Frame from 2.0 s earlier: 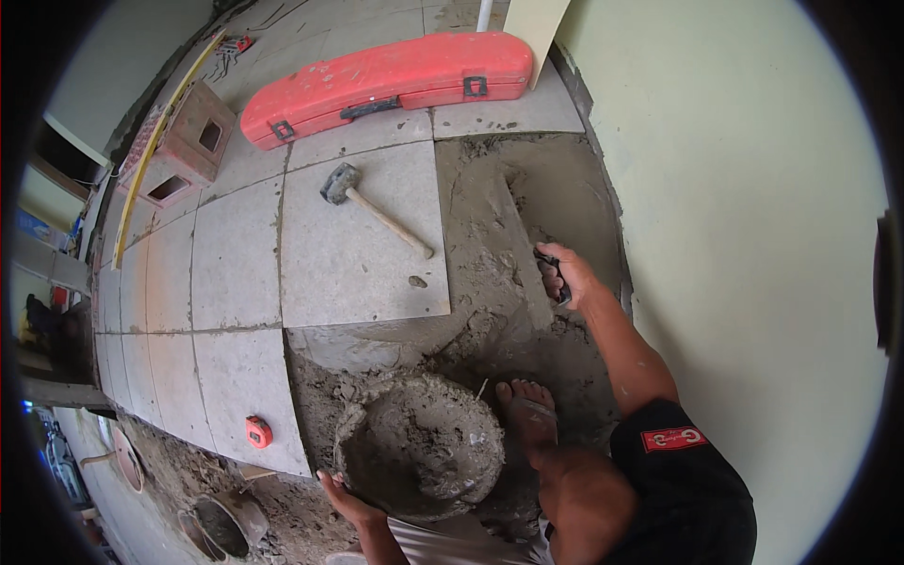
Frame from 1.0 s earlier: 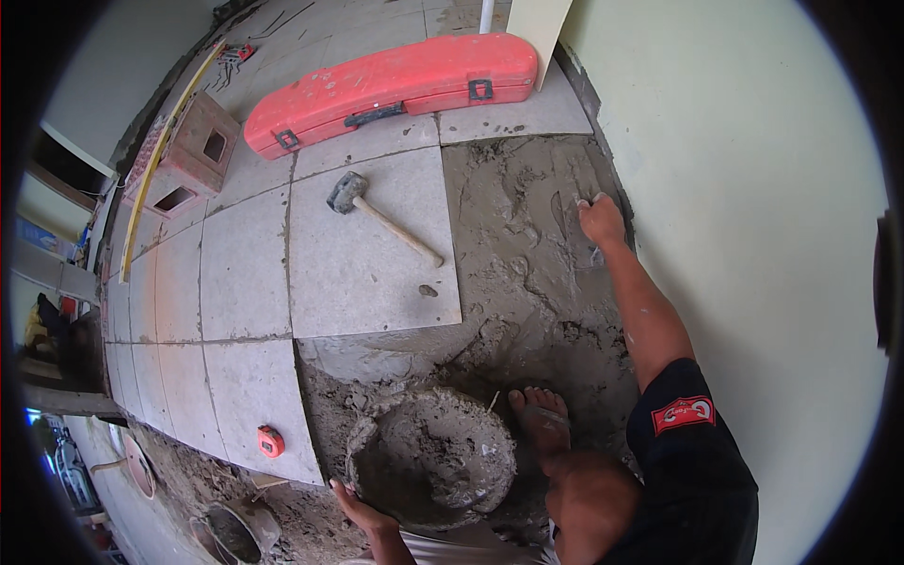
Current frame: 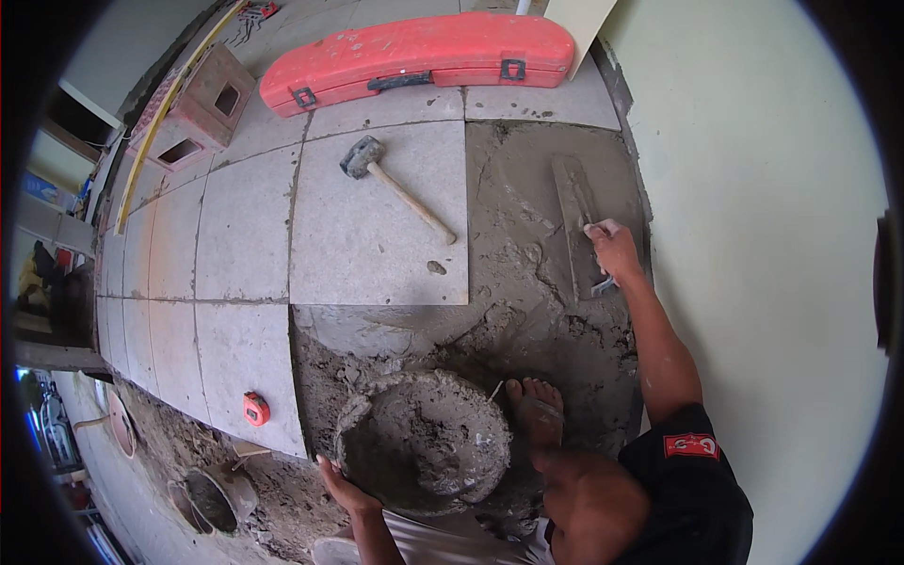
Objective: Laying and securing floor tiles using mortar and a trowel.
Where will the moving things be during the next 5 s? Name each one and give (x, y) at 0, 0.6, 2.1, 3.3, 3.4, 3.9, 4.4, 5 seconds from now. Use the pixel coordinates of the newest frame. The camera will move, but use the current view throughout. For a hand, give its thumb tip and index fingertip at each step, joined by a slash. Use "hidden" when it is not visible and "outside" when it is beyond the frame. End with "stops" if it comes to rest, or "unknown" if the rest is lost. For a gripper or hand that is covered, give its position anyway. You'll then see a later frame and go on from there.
rectangular metal trowel: (582, 226) (460, 316) (519, 433) (563, 386) (562, 357) (545, 205) (570, 203) (539, 188)
left hand: (321, 455)/(346, 437) (323, 453)/(344, 439) (376, 468)/(392, 455) (322, 465)/(357, 450) (323, 462)/(358, 447) (325, 456)/(357, 437) stops
right hand: (598, 225)/(602, 233) (478, 324)/(485, 319) (545, 448)/(551, 423) (575, 402)/(576, 377) (585, 373)/(589, 349) (557, 205)/(558, 217) (569, 216)/(581, 210) (533, 189)/(547, 188)

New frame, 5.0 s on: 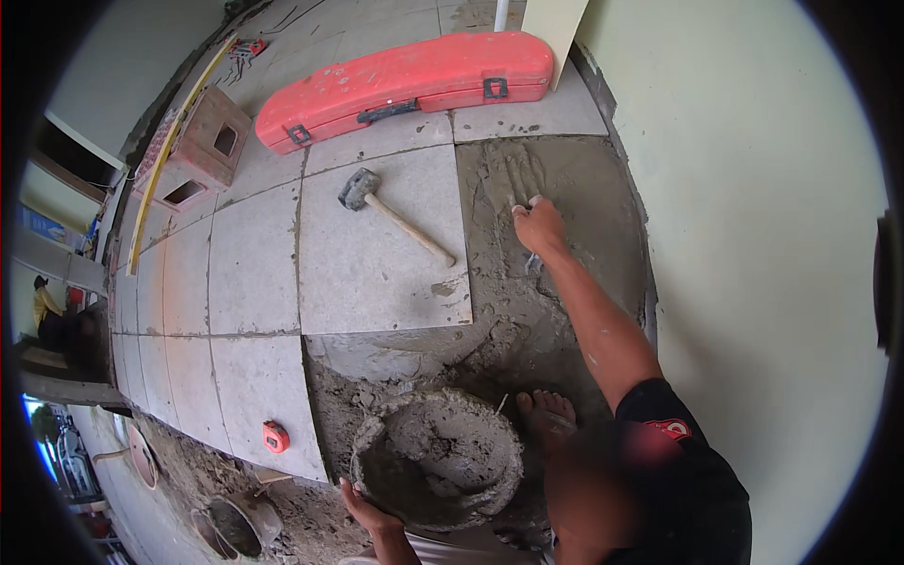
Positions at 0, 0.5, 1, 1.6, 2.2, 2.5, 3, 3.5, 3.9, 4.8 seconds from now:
rectangular metal trowel: (524, 208) (525, 204) (575, 192) (556, 234) (539, 263) (541, 270) (557, 284) (564, 284) (565, 270) (568, 279)
left hand: (342, 481)/(363, 461) (341, 480)/(363, 462) (346, 480)/(366, 461) (357, 473)/(373, 468) (360, 461)/(381, 470) stops
right hand: (517, 210)/(532, 207) (520, 210)/(530, 209) (573, 209)/(582, 207) (566, 227)/(566, 231) (559, 229)/(559, 252) (559, 234)/(563, 260) (571, 256)/(571, 271) (574, 276)/(578, 296) (575, 265)/(577, 284) (572, 278)/(569, 287)

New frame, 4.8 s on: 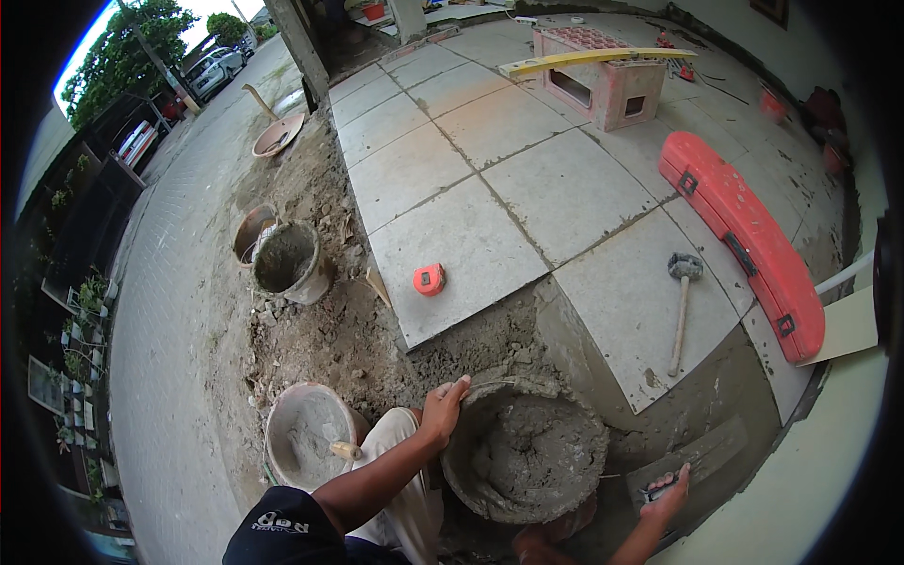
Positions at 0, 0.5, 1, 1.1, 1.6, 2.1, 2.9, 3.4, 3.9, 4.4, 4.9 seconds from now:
rectangular metal trowel: (686, 463) (683, 465) (684, 472) (683, 471) (680, 473) (680, 469) (686, 476) (702, 465) (711, 437) (714, 388) (717, 386)
large mortar-caked bucket: (525, 449) (524, 451) (524, 450) (525, 450) (526, 449) (525, 450) (527, 451) (523, 451) (508, 443) (487, 436) (495, 439)
left hand: (465, 377)/(467, 395) (464, 379)/(470, 390) (464, 379)/(468, 390) (464, 379)/(469, 390) (469, 378)/(470, 396) (465, 380)/(470, 390) (472, 378)/(473, 398) (473, 378)/(473, 400) (447, 371)/(453, 379) (434, 364)/(443, 372) (444, 366)/(462, 376)
right hand: (689, 465)/(680, 468) (687, 468)/(677, 472) (688, 472)/(678, 478) (688, 472)/(678, 477) (688, 470)/(676, 479) (683, 472)/(672, 477) (693, 473)/(676, 483) (702, 468)/(711, 468) (705, 439)/(696, 444) (714, 389)/(703, 393) (711, 391)/(702, 400)

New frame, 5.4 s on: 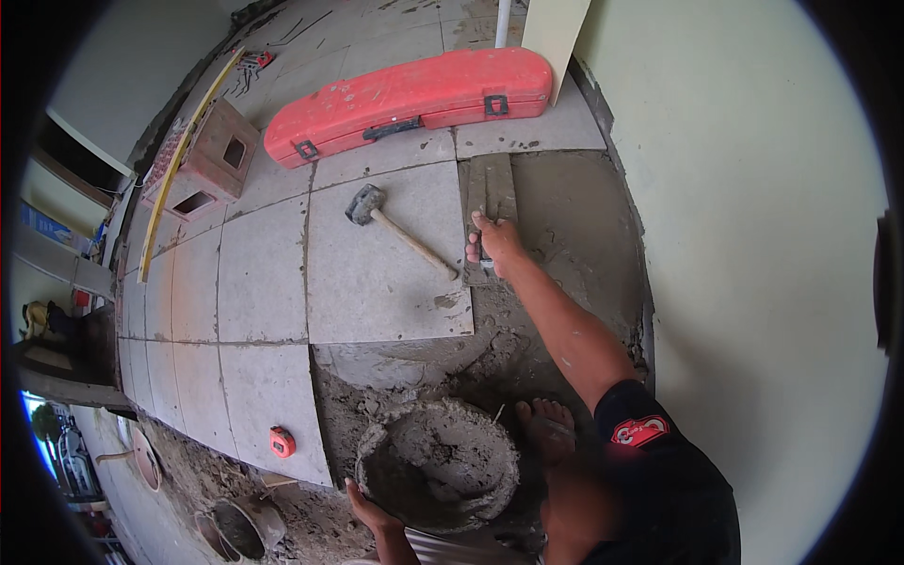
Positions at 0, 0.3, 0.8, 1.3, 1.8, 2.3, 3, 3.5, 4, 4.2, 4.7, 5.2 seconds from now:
rectangular metal trowel: (490, 215) (509, 209) (559, 208) (607, 218) (625, 213) (530, 216) (565, 212) (599, 244) (602, 231) (612, 212) (615, 231) (546, 215)
right hand: (474, 211)/(475, 227) (485, 214)/(493, 232) (542, 206)/(550, 223) (593, 216)/(599, 231) (596, 235)/(612, 248) (514, 221)/(520, 240) (549, 212)/(556, 230) (601, 253)/(613, 258) (597, 236)/(611, 231) (605, 214)/(620, 213) (613, 234)/(613, 240) (546, 219)/(551, 227)

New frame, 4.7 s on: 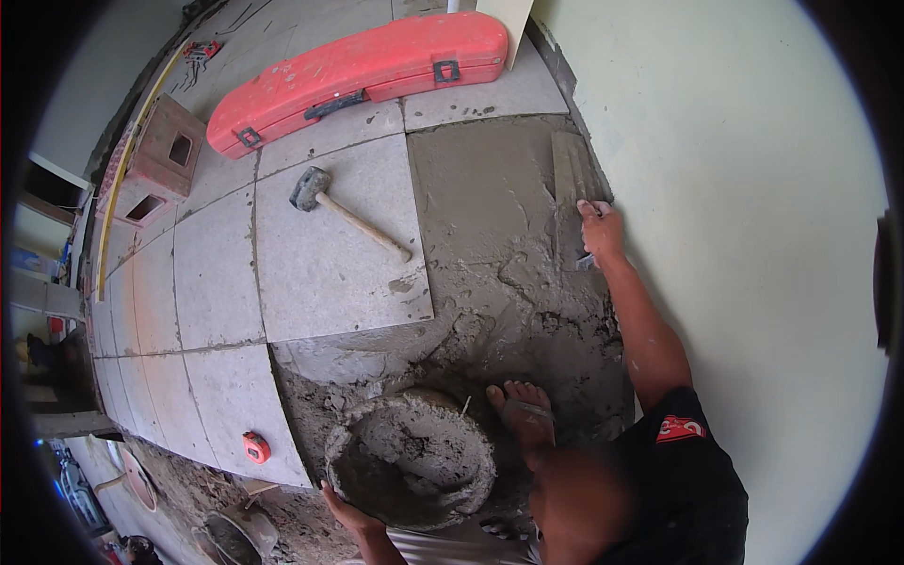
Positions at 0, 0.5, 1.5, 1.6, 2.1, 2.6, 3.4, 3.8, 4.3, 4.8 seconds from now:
rectangular metal trowel: (578, 198) (501, 184) (520, 134) (548, 132) (593, 141) (591, 144) (559, 174) (497, 226) (436, 184) (432, 196)
right hand: (576, 201)/(576, 208) (501, 190)/(508, 197) (513, 119)/(544, 117) (538, 117)/(566, 118) (580, 125)/(608, 134) (575, 124)/(607, 139) (557, 169)/(574, 181) (504, 231)/(515, 221) (423, 189)/(426, 178) (405, 193)/(409, 204)

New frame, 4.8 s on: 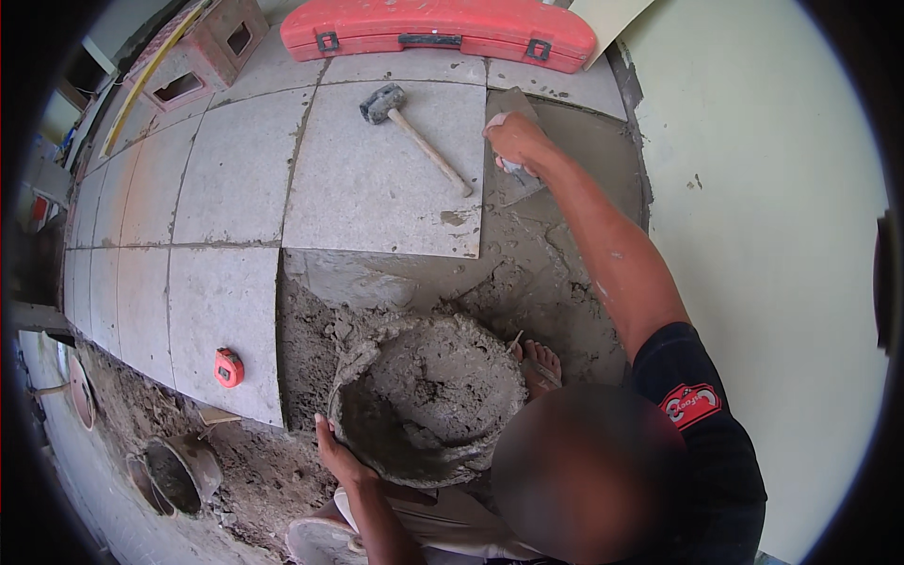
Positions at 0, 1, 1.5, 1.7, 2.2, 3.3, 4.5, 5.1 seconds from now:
rectangular metal trowel: (514, 144) (516, 133) (508, 149) (521, 220) (538, 296) (516, 150) (568, 174) (529, 246)
large mortar-caked bucket: (427, 400) (425, 401) (428, 398) (428, 396) (428, 395) (417, 404) stops
left hand: (314, 419)/(334, 403) (317, 421)/(338, 422) (318, 418)/(338, 420) (319, 414)/(338, 419) (319, 417)/(337, 418) (313, 422)/(334, 413) (302, 424)/(323, 409) (305, 423)/(330, 401)
right hand: (492, 133)/(489, 145) (503, 123)/(494, 126) (483, 145)/(476, 151) (492, 222)/(483, 230) (535, 311)/(523, 311) (498, 157)/(494, 157) (567, 172)/(570, 185) (550, 248)/(554, 243)

